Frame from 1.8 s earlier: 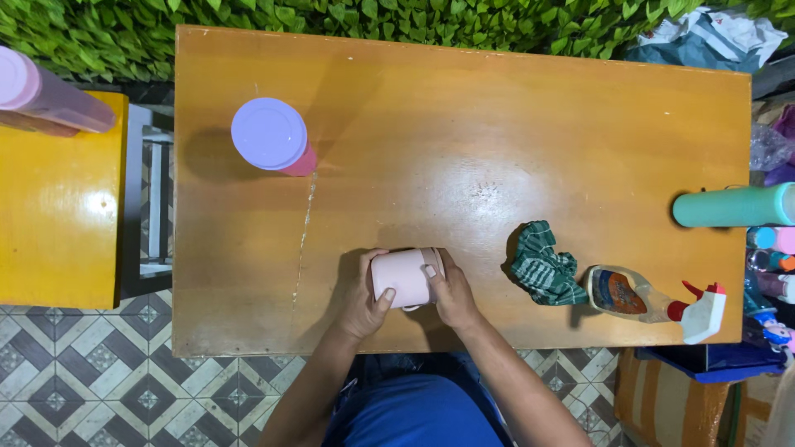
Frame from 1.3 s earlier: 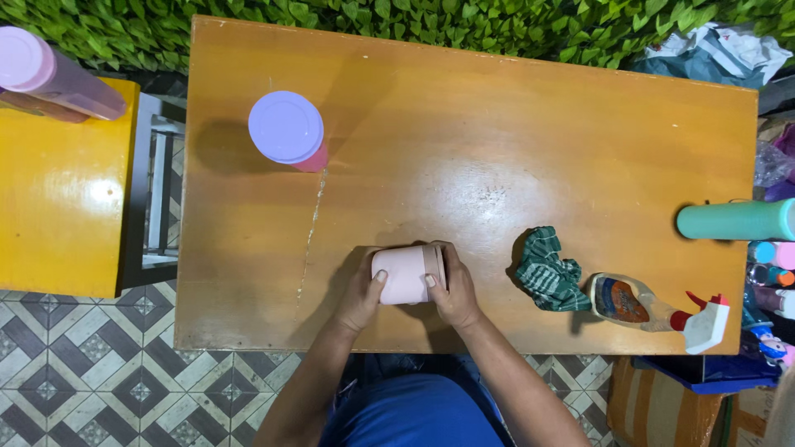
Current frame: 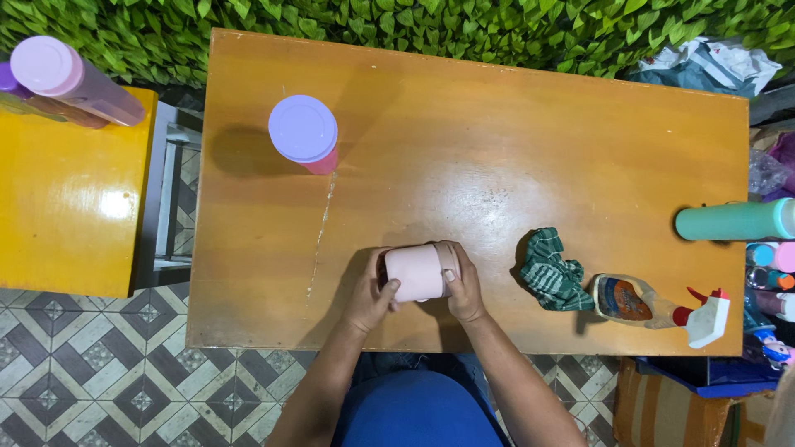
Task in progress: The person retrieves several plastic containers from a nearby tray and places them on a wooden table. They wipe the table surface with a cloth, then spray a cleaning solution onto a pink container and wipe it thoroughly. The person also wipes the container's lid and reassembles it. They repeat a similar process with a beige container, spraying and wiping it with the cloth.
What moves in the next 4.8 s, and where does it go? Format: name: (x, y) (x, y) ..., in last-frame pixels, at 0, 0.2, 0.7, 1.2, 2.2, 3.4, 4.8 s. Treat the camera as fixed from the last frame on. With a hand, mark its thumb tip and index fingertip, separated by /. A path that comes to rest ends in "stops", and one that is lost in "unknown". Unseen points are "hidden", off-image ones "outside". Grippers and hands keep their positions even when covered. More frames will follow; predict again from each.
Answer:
pale pink jar: (414, 273) (418, 269) (416, 274) (409, 278) (409, 278) (407, 278) (439, 268)
pink lid with loop strap: (447, 264) (451, 265) (449, 271) (450, 273) (449, 271) (481, 193) (508, 192)
left hand: (403, 278)/(392, 252) (418, 299)/(393, 241) (415, 297)/(391, 242) (400, 274)/(396, 260) (393, 273)/(398, 264) (385, 272)/(397, 265) (432, 286)/(413, 260)
right hand: (446, 268)/(435, 244) (455, 265)/(437, 244) (448, 266)/(440, 252) (442, 278)/(445, 253) (454, 262)/(444, 246) (455, 200)/(507, 171) (537, 324)/(542, 311)

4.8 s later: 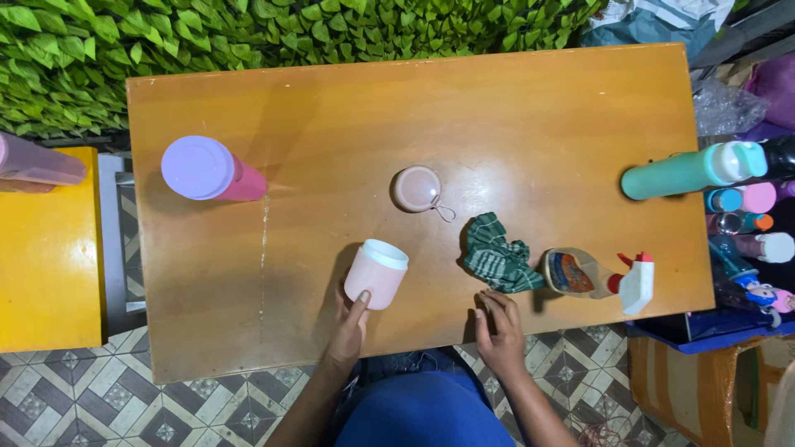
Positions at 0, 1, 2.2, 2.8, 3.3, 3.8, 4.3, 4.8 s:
pale pink jar: (375, 274) (387, 279) (416, 286) (401, 300) (358, 297) (391, 304) (426, 284) (397, 309)
spray bottle with white and red trigger: (595, 277) (565, 307) (477, 323) (598, 278) stops
green plaid cloth: (497, 256) (497, 256) (497, 256) (497, 256) (497, 256) (497, 256) (428, 321) (418, 292)
left hand: (366, 294)/(351, 270) (381, 301)/(373, 268) (395, 304)/(411, 283) (364, 302)/(410, 282) (351, 320)/(346, 287) (376, 321)/(382, 302) (390, 308)/(408, 290) (409, 308)/(402, 285)
right hand: (480, 314)/(483, 299) (561, 307)/(559, 278) (463, 331)/(453, 312) (604, 275)/(612, 252) (593, 280)/(633, 255) (488, 289)/(503, 256) (436, 346)/(434, 312) (429, 318)/(428, 283)

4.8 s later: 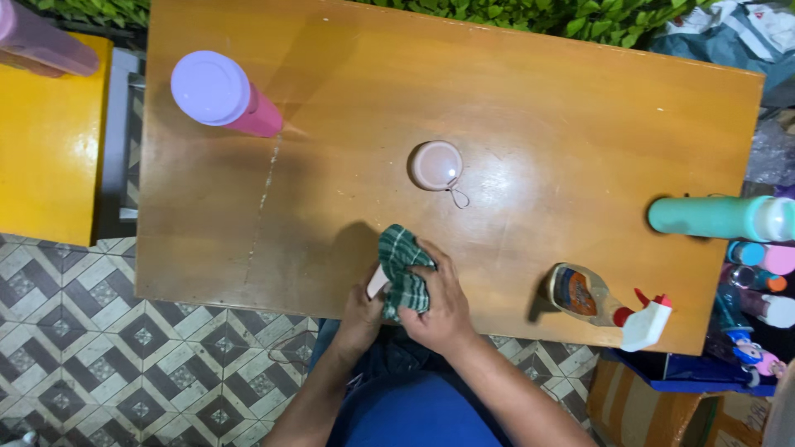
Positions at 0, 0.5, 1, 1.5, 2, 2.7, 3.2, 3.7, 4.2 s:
green plaid cloth: (404, 271) (400, 272) (398, 278) (415, 260) (398, 280) (407, 273) (411, 252) (415, 259) (403, 263)
left hand: (391, 285)/(390, 259) (362, 271)/(376, 266) (346, 269)/(383, 258) (351, 256)/(399, 264) (346, 258)/(391, 255) (348, 263)/(390, 269) (355, 275)/(357, 256) (348, 273)/(385, 268) (350, 269)/(386, 262)
right hand: (408, 300)/(415, 265) (389, 297)/(417, 259) (382, 291)/(414, 260) (402, 262)/(408, 244) (387, 294)/(408, 266) (396, 294)/(405, 269) (403, 267)/(412, 245) (401, 281)/(396, 265) (374, 293)/(390, 261)

